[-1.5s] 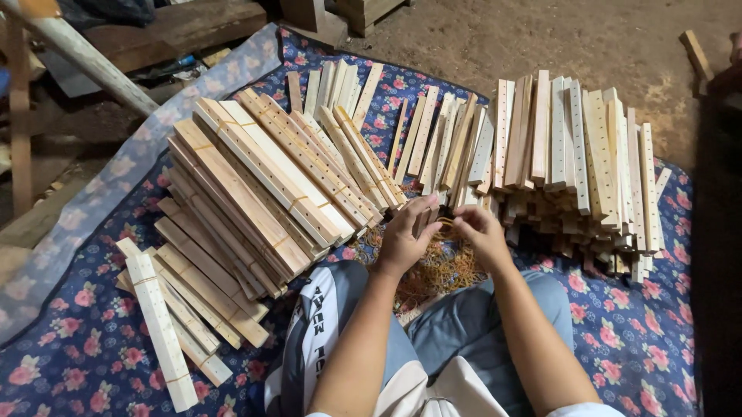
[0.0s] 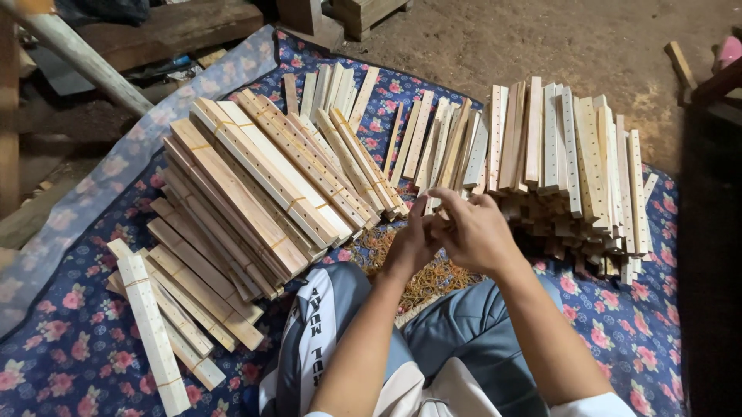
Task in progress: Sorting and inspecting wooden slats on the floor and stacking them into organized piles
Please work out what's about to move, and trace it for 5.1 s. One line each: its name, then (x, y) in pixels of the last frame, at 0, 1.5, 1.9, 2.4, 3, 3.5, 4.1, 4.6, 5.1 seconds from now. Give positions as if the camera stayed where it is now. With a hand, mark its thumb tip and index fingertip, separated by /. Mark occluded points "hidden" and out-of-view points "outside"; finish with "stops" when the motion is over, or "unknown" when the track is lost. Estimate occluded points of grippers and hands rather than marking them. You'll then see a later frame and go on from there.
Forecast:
pinkish-brown drilled wooden slat bundle: (434, 227) (476, 244) (477, 245) (480, 248) (524, 213) (501, 209) (495, 227) (452, 212) (474, 241)
yellow rubber band: hidden hidden hidden hidden hidden (532, 169) (531, 192) (463, 140) hidden
left hand: (424, 199)/(448, 239) (479, 250)/(476, 225) (483, 263)/(469, 227) (482, 259)/(470, 224) (473, 264)/(462, 257) (485, 279)/(473, 280) (486, 303)/(493, 296) (464, 271)/(470, 269) (433, 236)/(439, 261)
right hand: (440, 233)/(433, 190) (509, 221)/(528, 191) (464, 266)/(563, 191) (466, 244)/(479, 233) (540, 193)/(548, 177) (514, 189)/(498, 184) (518, 189)/(499, 178) (489, 235)/(515, 185) (471, 249)/(462, 229)

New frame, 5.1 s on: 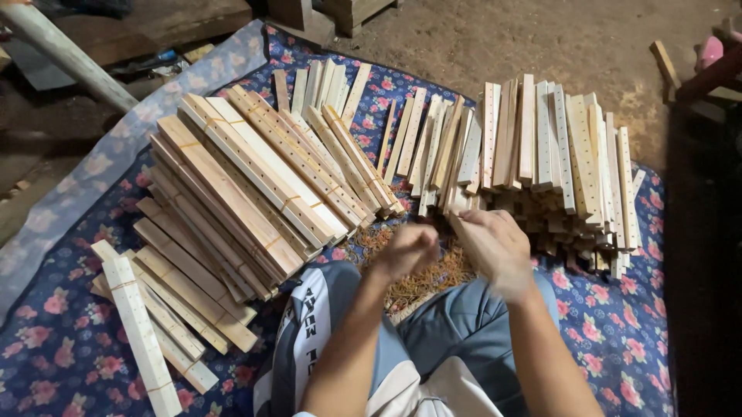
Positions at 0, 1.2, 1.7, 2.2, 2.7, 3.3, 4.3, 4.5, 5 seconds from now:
pinkish-brown drilled wooden slat bundle: (470, 237) (417, 224) (428, 226) (443, 230) (424, 219) (473, 227) (472, 208) (470, 207) (496, 205)
yellow rubber band: hidden (438, 228) (440, 230) (462, 228) (450, 232) (494, 225) (492, 170) (491, 168) hidden
left hand: (429, 232)/(434, 257) (435, 224)/(430, 196) (441, 233)/(438, 203) (446, 244)/(443, 214) (439, 229)/(421, 229) (467, 243)/(457, 230) (465, 253)/(461, 244) (462, 252)/(459, 247) (470, 259)/(475, 251)
right hand: (467, 245)/(458, 225) (438, 234)/(442, 221) (441, 240)/(446, 225) (446, 237)/(485, 183) (459, 248)/(467, 214) (469, 246)/(548, 167) (475, 194)/(464, 194) (481, 183)/(481, 178) (535, 151)/(531, 139)

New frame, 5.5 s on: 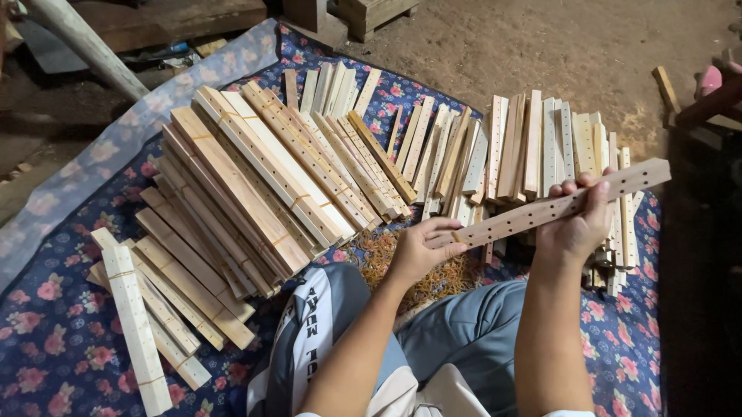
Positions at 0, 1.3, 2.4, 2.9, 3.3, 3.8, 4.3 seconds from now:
pinkish-brown drilled wooden slat bundle: (547, 210) (355, 152) (317, 163) (332, 164) stops
pale yellow drilled wooden slat bundle: hidden hidden hidden (429, 155) (438, 155) (446, 153) (400, 202)
left hand: (463, 250)/(458, 223) (392, 217)/(366, 198) (383, 220)/(364, 223) (379, 217)/(363, 224) (400, 217)/(390, 215) (423, 227)/(406, 206) (416, 220)/(412, 212)
right hand: (610, 184)/(612, 167) (392, 227)/(394, 195) (357, 211)/(354, 194) (371, 205)/(362, 186) (420, 211)/(419, 205) (450, 148)/(451, 144) (420, 177)/(416, 160)

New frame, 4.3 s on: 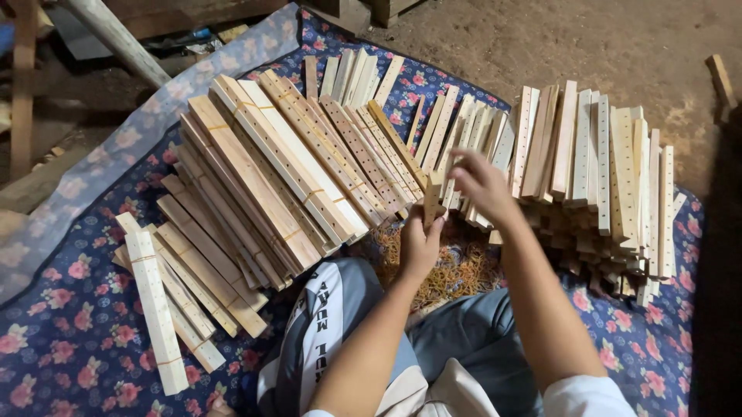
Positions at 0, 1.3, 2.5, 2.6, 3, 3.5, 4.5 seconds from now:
pale yellow drilled wooden slat bundle: (432, 199) (449, 243) (450, 219) (455, 221) (452, 224) (461, 227) (488, 233)
yellow rubber band: hidden hidden hidden (463, 229) (460, 233) (467, 232) (484, 229)
left hand: (444, 216)/(440, 208) (458, 229)/(447, 202) (459, 227)/(450, 208) (462, 232)/(455, 212) (456, 227)/(453, 215) (460, 232)/(461, 219) (472, 244)/(472, 227)
right hand: (451, 171)/(448, 153) (476, 220)/(475, 202) (453, 241)/(455, 239) (463, 235)/(465, 231) (469, 239)/(468, 238) (463, 238)/(461, 206) (476, 242)/(575, 172)

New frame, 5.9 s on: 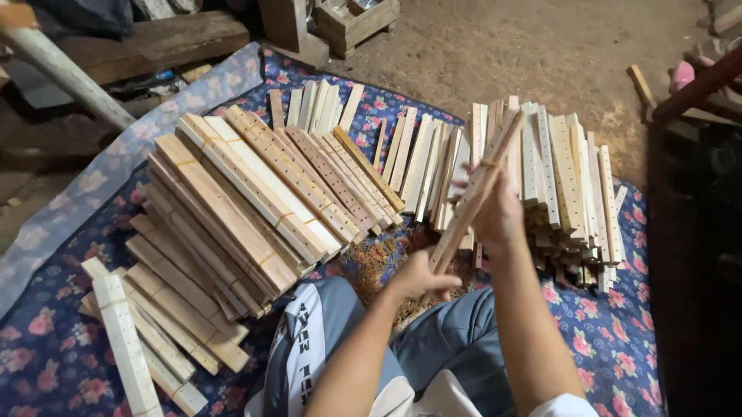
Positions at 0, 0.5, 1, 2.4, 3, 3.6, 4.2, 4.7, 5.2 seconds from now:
pale yellow drilled wooden slat bundle: (475, 195) (469, 164) (429, 191) (446, 212) (444, 217) (447, 214) (439, 211) (401, 226) (415, 231)
yellow rubber band: (490, 166) (486, 127) hidden hidden hidden hidden hidden hidden hidden
left hand: (459, 287)/(447, 270) (440, 261)/(441, 248) (399, 243)/(396, 209) (449, 227)/(450, 201) (445, 227)/(443, 207) (448, 222)/(447, 193) (426, 222)/(434, 178) (419, 201)/(402, 204) (435, 210)/(423, 197)
right hand: (499, 168)/(491, 146) (465, 163)/(475, 148) (426, 259)/(421, 256) (466, 203)/(478, 193) (467, 216)/(457, 201) (441, 233)/(442, 199) (430, 229)/(437, 184) (451, 244)/(460, 261) (421, 224)/(421, 225)

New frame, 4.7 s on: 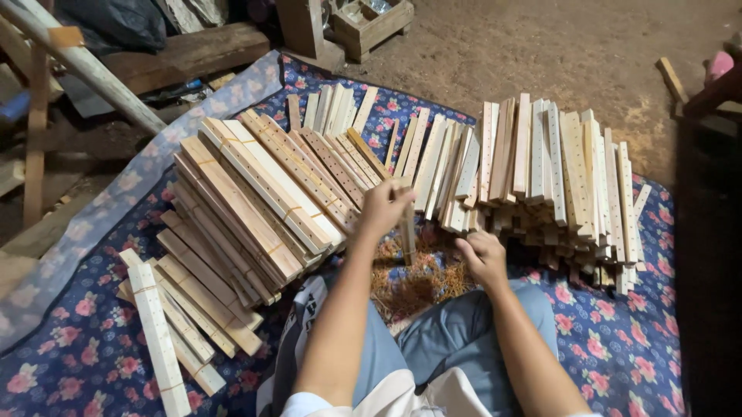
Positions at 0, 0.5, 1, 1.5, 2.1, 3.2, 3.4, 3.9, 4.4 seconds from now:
pale yellow drilled wooden slat bundle: (406, 220) (420, 225) (451, 204) (441, 214) (444, 230) (451, 225) (448, 231) (431, 220) (391, 199)
left hand: (423, 195)/(407, 198) (439, 204)/(428, 192) (462, 210)/(447, 206) (437, 214)/(437, 204) (436, 252)/(436, 253) (451, 273)/(446, 257) (446, 276)/(442, 263) (450, 251)/(425, 259) (424, 247)/(400, 229)
right hand: (457, 238)/(467, 256) (425, 218)/(425, 219) (466, 216)/(476, 192) (432, 198)/(445, 185) (420, 237)/(430, 221) (458, 188)/(480, 138) (454, 189)/(474, 143) (433, 265)/(434, 230) (415, 271)/(416, 250)

